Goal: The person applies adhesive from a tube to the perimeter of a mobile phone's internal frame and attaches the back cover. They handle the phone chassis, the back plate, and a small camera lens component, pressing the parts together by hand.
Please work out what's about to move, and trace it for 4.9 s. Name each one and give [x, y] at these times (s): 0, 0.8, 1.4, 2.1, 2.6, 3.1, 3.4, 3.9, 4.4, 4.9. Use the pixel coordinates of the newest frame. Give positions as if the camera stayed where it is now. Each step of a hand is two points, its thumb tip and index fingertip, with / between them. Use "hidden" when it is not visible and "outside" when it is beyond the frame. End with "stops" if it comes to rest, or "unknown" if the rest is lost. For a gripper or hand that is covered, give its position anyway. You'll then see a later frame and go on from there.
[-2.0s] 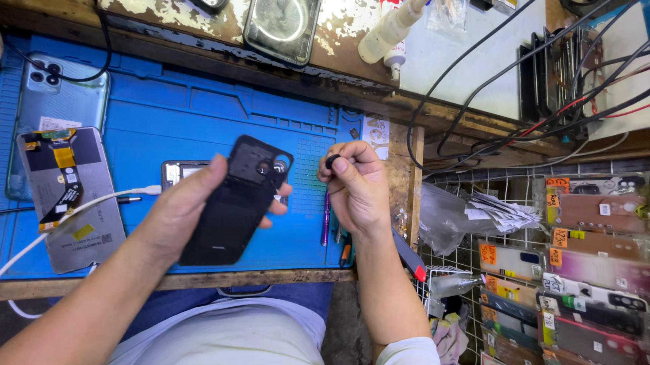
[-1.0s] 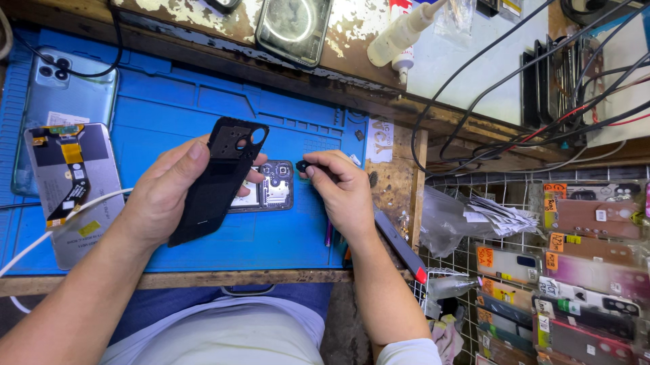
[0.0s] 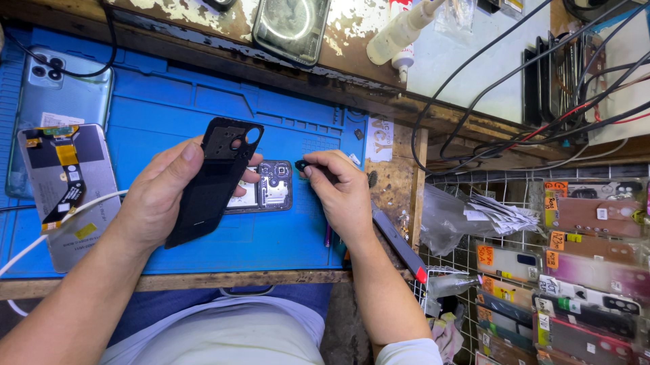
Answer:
dark phone back cover: [213, 182] [216, 184] [218, 185] [217, 185] [224, 179] [227, 184] [228, 184] [231, 188] [225, 186] [226, 184]
small round black camera lens: [301, 164] [303, 165] [281, 170] stops
left hand: [194, 145]/[243, 146] [197, 148]/[245, 146] [201, 151]/[246, 145] [201, 153]/[247, 146] [224, 170]/[249, 145] [269, 216]/[280, 159] [266, 218]/[275, 161] [237, 214]/[235, 160] [187, 219]/[184, 168] [205, 222]/[204, 169]
right hand: [307, 168]/[304, 157] [309, 172]/[304, 156] [290, 174]/[286, 164] [289, 174]/[286, 162] [305, 167]/[302, 157] [319, 160]/[316, 152] [303, 174]/[300, 163] [284, 191]/[285, 165] [280, 203]/[285, 160] [280, 212]/[283, 155]

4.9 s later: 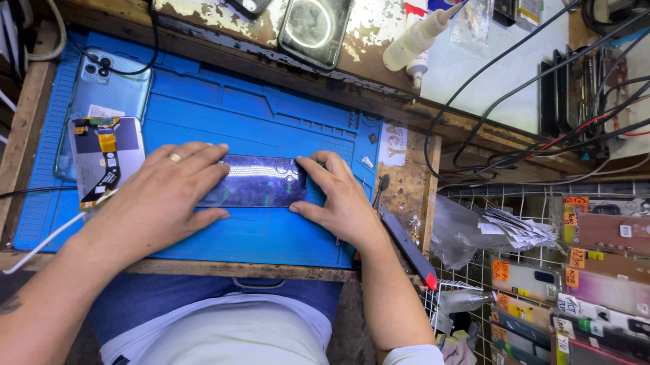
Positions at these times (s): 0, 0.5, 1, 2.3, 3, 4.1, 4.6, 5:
dark phone back cover: [244, 181] [247, 182] [248, 182] [188, 162] [202, 181] [213, 160] stops
left hand: [222, 216]/[225, 166] [226, 211]/[233, 167] [229, 212]/[243, 162] [139, 187]/[198, 174] [151, 197]/[215, 183] [215, 198]/[204, 155] stops
right hand: [293, 211]/[299, 157] [297, 205]/[308, 154] [361, 152]/[363, 137] [394, 120]/[398, 110] [425, 50]/[432, 35] [300, 176]/[297, 158] [300, 177]/[301, 161] [304, 180]/[305, 163]

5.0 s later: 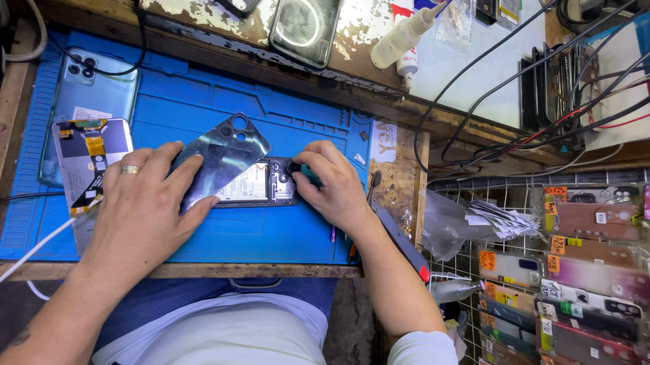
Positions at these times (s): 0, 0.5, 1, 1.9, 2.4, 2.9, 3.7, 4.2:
small round black camera lens: [292, 166] [302, 200] [294, 218] [272, 215] [262, 220] [291, 206] [265, 239] [266, 237]
cotton swab: hidden hidden hidden [407, 90] [405, 108] [369, 197] [281, 245] [272, 242]
left hand: [210, 202]/[197, 159] [281, 227]/[283, 187] [286, 232]/[298, 202] [275, 230]/[271, 201] [267, 235]/[262, 206] [292, 223]/[290, 197] [264, 255]/[267, 229] [262, 255]/[266, 229]
right hand: [297, 178]/[298, 161] [313, 201]/[295, 201] [310, 216]/[283, 205] [407, 97]/[410, 96] [410, 121]/[412, 124] [376, 199]/[378, 189] [288, 251]/[284, 241] [281, 250]/[273, 239]

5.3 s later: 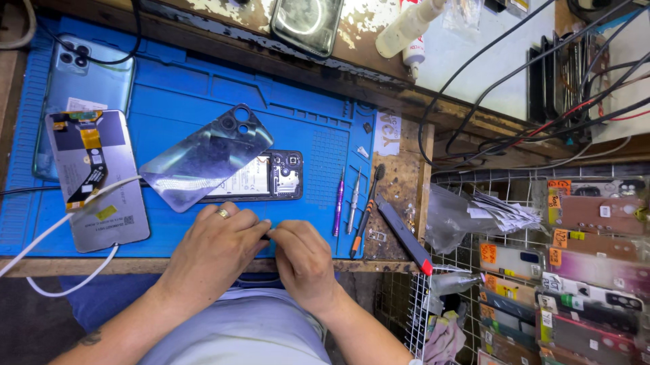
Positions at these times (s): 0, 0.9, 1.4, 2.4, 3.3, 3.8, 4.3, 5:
small round black camera lens: [266, 233] [267, 224] [273, 222] [265, 201] [289, 218] [312, 178] [338, 169] [312, 161]
cotton swab: hidden [340, 213] [444, 132] [460, 73] stops
left hand: [264, 250]/[268, 224] [269, 240]/[267, 214] [274, 237]/[272, 212] [248, 201]/[276, 203] [274, 216]/[287, 226] [242, 195]/[248, 185] [246, 204]/[254, 194] [244, 211]/[249, 197]
right hand: [283, 244]/[273, 232] [341, 215]/[352, 199] [453, 143]/[454, 134] [448, 100]/[461, 79] [291, 226]/[296, 211] [314, 187]/[313, 168] [349, 174]/[332, 166] [311, 174]/[314, 157]

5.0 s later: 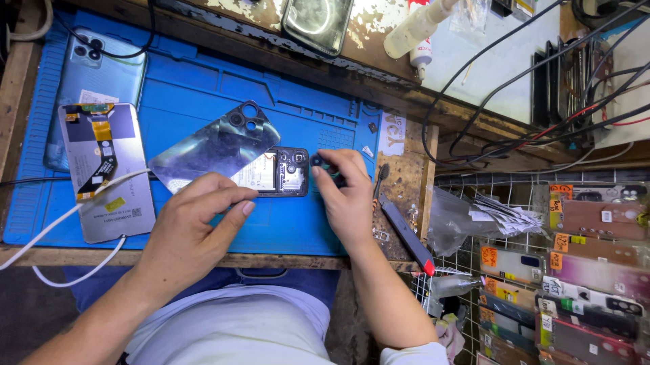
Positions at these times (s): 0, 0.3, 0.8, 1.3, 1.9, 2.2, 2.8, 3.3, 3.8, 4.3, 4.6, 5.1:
dark phone back cover: [214, 151] [214, 151] [214, 151] [214, 151] [214, 151] [214, 151] [214, 151] [214, 151] [222, 149] [224, 150] [224, 157] [187, 176]
small round black camera lens: [317, 160] [304, 157] [300, 156] stops
left hand: [249, 207]/[254, 193] [248, 211]/[253, 198] [248, 212]/[252, 201] [245, 213]/[249, 203] [246, 215]/[248, 204] [246, 216]/[248, 205] [260, 207]/[260, 196] [260, 213]/[260, 201] [231, 189]/[217, 148] [218, 180]/[213, 134] [235, 185]/[213, 122] [179, 217]/[201, 156]
right hand: [316, 172]/[319, 156] [302, 166]/[310, 149] [300, 168]/[306, 150] [304, 166]/[306, 151] [305, 166]/[306, 150] [303, 165]/[303, 152] [302, 169]/[306, 155] [298, 167]/[307, 157] [309, 163]/[315, 152] [325, 157]/[330, 148] [330, 157]/[334, 147] [431, 155]/[434, 148]

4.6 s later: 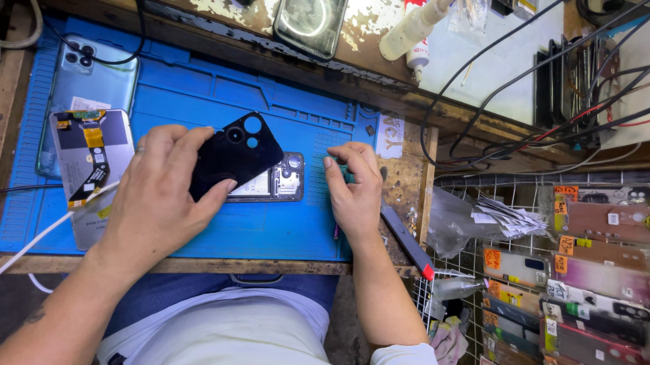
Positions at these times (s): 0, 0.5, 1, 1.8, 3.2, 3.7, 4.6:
dark phone back cover: [218, 162] [179, 182] [191, 221] [238, 244] [96, 191] [235, 230] [239, 292]
white and red adhesive tube: [417, 46] [417, 46] [423, 43] [247, 213] [177, 180] [262, 201] [299, 155]
small white tube cap: [418, 74] [418, 74] [367, 143] [285, 255] [308, 236] [307, 242] [304, 251]
left hand: [231, 190]/[208, 127] [172, 224]/[196, 160] [148, 231]/[231, 195] [207, 294]/[261, 195] [52, 259]/[163, 158] [186, 259]/[265, 193] [231, 334]/[237, 249]
right hand: [327, 160]/[331, 150] [430, 157]/[434, 151] [414, 48]/[430, 40] [284, 244]/[285, 217] [306, 241]/[311, 226] [273, 233]/[266, 199] [280, 167]/[294, 146]

